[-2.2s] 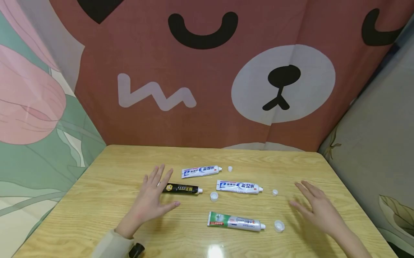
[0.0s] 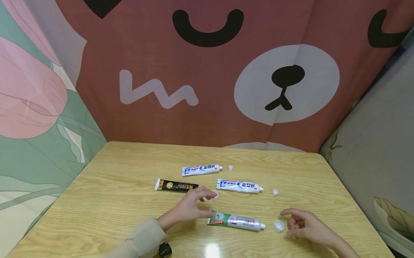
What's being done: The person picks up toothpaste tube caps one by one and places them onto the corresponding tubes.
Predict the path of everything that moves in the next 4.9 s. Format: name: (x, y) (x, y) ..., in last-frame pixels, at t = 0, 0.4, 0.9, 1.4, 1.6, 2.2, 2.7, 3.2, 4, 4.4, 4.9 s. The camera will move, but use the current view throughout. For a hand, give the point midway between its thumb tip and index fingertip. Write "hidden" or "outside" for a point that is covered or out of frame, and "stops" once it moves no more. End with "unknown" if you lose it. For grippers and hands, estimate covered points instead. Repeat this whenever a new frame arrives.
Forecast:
left hand: (219, 206) (223, 207) (228, 210) (232, 213) (233, 213) (235, 215) (236, 218) (235, 220) stops
right hand: (286, 224) (284, 225) (282, 225) (280, 227) (281, 227) (280, 227) (279, 229) (277, 228) (278, 229) (278, 226) (279, 226)

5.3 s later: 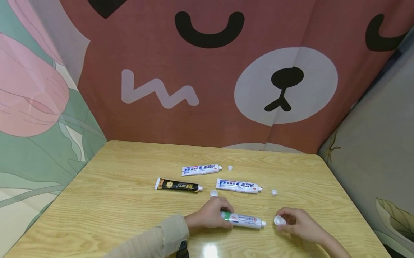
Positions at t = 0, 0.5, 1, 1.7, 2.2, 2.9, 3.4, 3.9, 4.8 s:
large white toothpaste cap: (279, 221) (277, 220) (274, 218) (273, 216) stops
right hand: (278, 224) (275, 223) (271, 219) (271, 219) (269, 217) (271, 212) (270, 213) (271, 215) (273, 215)

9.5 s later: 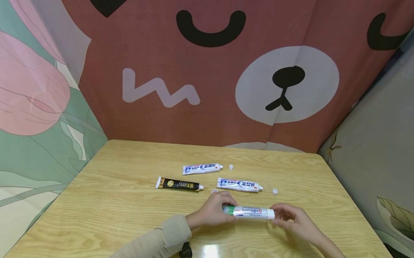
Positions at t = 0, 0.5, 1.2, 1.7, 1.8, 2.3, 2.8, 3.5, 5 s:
left hand: (241, 215) (241, 215) (242, 215) (243, 214) (243, 215) (243, 218) (240, 218) (233, 213) (212, 181)
right hand: (274, 215) (274, 214) (274, 215) (275, 214) (275, 213) (274, 216) (273, 218) (274, 211) (240, 191)

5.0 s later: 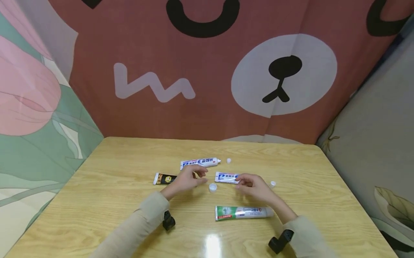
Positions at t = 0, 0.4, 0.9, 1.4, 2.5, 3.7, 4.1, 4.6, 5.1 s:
left hand: (209, 176) (201, 173) (191, 172) (184, 172) (179, 178) (181, 185) (181, 183) stops
right hand: (237, 185) (227, 187) (220, 185) (216, 187) (212, 189) (214, 189) (214, 187) (214, 184) (212, 184)

